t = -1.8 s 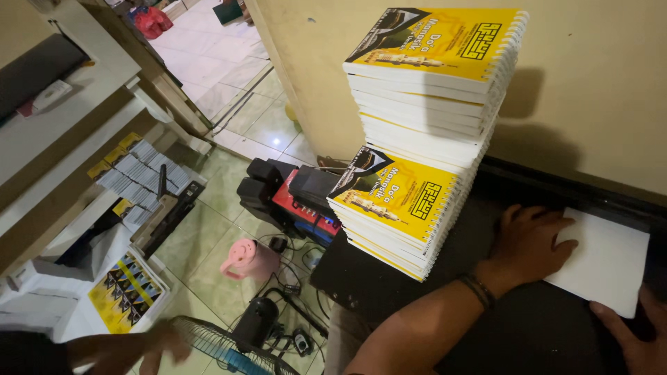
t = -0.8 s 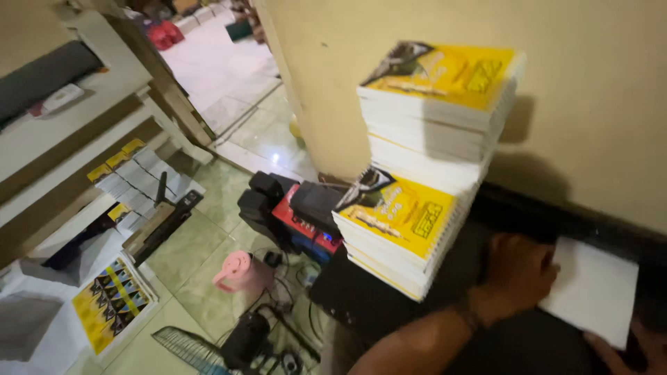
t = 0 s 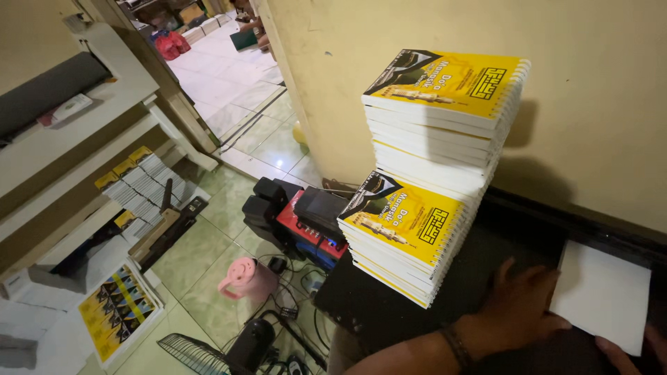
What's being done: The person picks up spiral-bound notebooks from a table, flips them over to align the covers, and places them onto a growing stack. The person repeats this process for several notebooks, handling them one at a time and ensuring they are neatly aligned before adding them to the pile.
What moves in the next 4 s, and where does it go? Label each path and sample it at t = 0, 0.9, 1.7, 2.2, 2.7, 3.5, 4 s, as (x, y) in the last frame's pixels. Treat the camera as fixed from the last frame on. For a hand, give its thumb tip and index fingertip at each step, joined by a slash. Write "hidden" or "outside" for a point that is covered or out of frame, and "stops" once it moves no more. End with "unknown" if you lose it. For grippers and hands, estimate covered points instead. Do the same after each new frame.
spiral notebook with yellow cover: (602, 296) (603, 291) (600, 328) (589, 340) (574, 353) (575, 346) (611, 286)
left hand: (566, 331)/(558, 276) (570, 326)/(561, 276) (582, 310)/(561, 278) (578, 284)/(564, 272) (571, 282)/(552, 266) outside/(534, 321) (583, 323)/(571, 259)
right hand: (599, 340)/(626, 313) (600, 337)/(629, 326) (666, 325)/outside (650, 314)/(649, 311) (618, 301)/(614, 309) outside/(613, 374) (607, 337)/(647, 311)

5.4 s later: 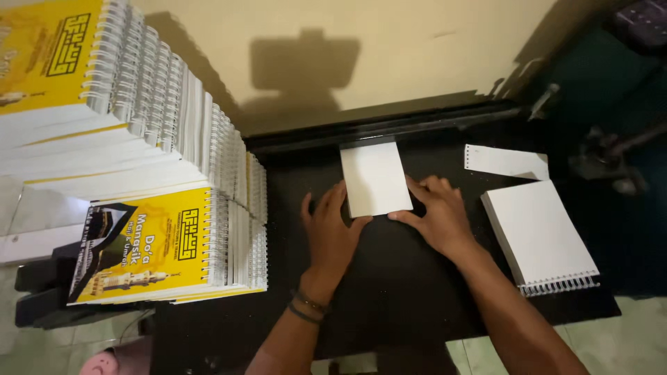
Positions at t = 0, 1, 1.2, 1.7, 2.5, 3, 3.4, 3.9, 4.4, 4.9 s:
spiral notebook with yellow cover: (376, 178) (377, 178) (376, 178) (376, 178) (376, 179) (376, 175) (371, 199) (381, 228) stops
left hand: (370, 217)/(343, 181) (371, 217)/(343, 182) (370, 216)/(343, 183) (369, 217)/(342, 183) (369, 218)/(339, 181) (377, 213)/(339, 180) (353, 202)/(337, 189) (356, 225)/(349, 212) (354, 229)/(344, 206) (355, 228)/(343, 206)
right hand: (393, 214)/(404, 178) (393, 214)/(406, 179) (393, 214)/(406, 180) (393, 216)/(405, 180) (393, 216)/(407, 180) (395, 216)/(407, 185) (393, 185)/(400, 176) (413, 218)/(406, 204) stops

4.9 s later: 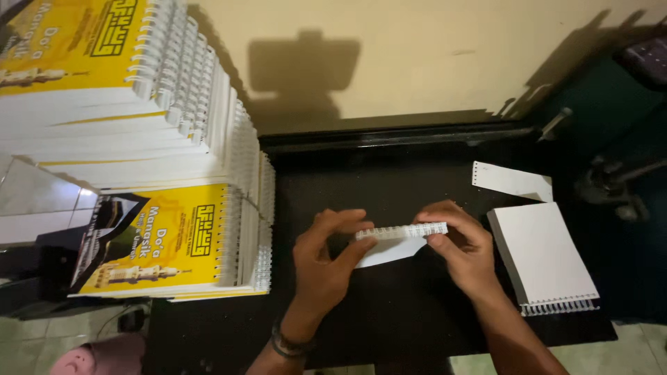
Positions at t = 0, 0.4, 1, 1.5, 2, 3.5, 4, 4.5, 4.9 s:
spiral notebook with yellow cover: (397, 243) (398, 238) (394, 233) (387, 200) (390, 205) (365, 212) (401, 190) (391, 187) (431, 178)
left hand: (373, 237)/(364, 213) (377, 242)/(366, 209) (368, 230)/(358, 206) (382, 227)/(375, 230) (369, 218)/(367, 200) (360, 227)/(338, 188) (374, 210)/(367, 188) (364, 204)/(365, 199) (360, 208)/(344, 179)
right hand: (429, 235)/(421, 220) (427, 235)/(420, 218) (412, 238)/(411, 210) (400, 230)/(405, 186) (400, 223)/(435, 174) unknown

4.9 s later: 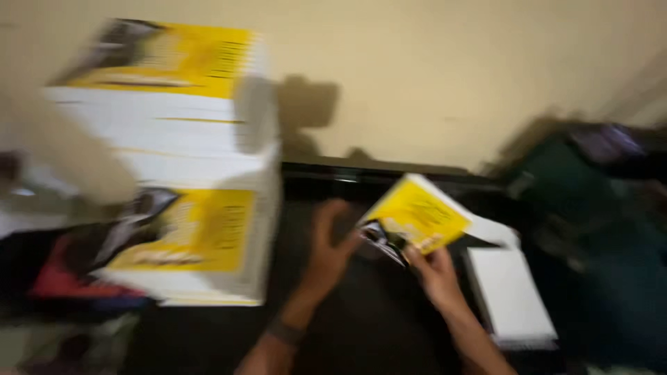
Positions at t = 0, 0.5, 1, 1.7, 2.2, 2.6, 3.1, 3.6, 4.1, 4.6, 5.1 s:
spiral notebook with yellow cover: (415, 219) (397, 243) (394, 242) (414, 253) (353, 308) (201, 237) (185, 227) (189, 229) (180, 227) (175, 229) (170, 228)
left hand: (356, 236)/(344, 210) (358, 242)/(359, 228) (359, 244)/(356, 237) (309, 353)/(300, 289) outside/(249, 356) (65, 326)/(53, 314) (70, 276)/(67, 249) (90, 287)/(61, 259) (100, 280)/(79, 252) (90, 283)/(84, 261) (254, 319)/(229, 295)
right hand: (406, 251)/(406, 238) (417, 248)/(438, 212) (404, 246)/(421, 224) (452, 243)/(445, 225) (428, 268)/(406, 260) (263, 280)/(277, 208) (209, 280)/(213, 222) (219, 280)/(219, 235) (221, 294)/(240, 235) (283, 313)/(278, 285) (359, 331)/(354, 309)

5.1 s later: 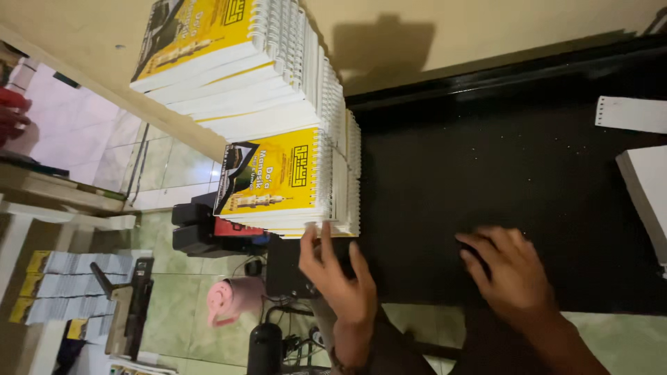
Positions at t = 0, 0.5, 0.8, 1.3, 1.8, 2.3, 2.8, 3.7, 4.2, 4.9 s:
white spiral notebook: (650, 198) (650, 198) (650, 198) (650, 198) (650, 198) (650, 198) outside (521, 271) (514, 273) (461, 285)
left hand: (348, 247)/(324, 227) (357, 243)/(324, 221) (355, 240)/(321, 220) (357, 243)/(321, 223) (349, 240)/(315, 217) (383, 255)/(356, 245) (448, 250)/(442, 232) unknown
right hand: (467, 258)/(461, 236) (466, 262)/(460, 240) (466, 262)/(460, 240) (465, 262)/(460, 240) (465, 262)/(459, 238) (484, 255)/(470, 242) outside (526, 304)/(503, 288) (505, 290)/(492, 280) (493, 299)/(476, 283)

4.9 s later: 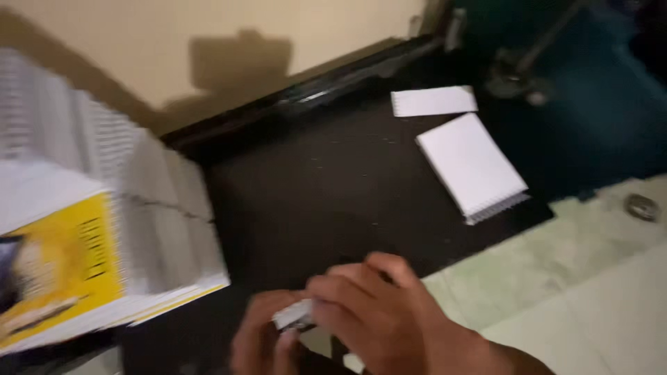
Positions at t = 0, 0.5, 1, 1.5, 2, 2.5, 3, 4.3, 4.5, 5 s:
white spiral notebook: (307, 312) (330, 303) (330, 309) (331, 314) (335, 322) (340, 307) (341, 246) (347, 245) (348, 245) (352, 236)
left hand: (289, 331)/(295, 305) (306, 349)/(307, 305) (328, 356)/(326, 311) (331, 349)/(330, 312) (333, 361)/(335, 318) (328, 341)/(333, 302) (314, 271)/(299, 244) (304, 270)/(296, 245) (296, 227)/(298, 211) (302, 213)/(305, 212)
right hand: (327, 322)/(312, 311) (369, 308)/(352, 277) (371, 320)/(356, 294) (369, 323)/(349, 299) (371, 323)/(357, 303) (378, 322)/(367, 294) (341, 194)/(339, 176) (391, 246)/(391, 218) (381, 257)/(377, 219) (390, 280)/(385, 225)

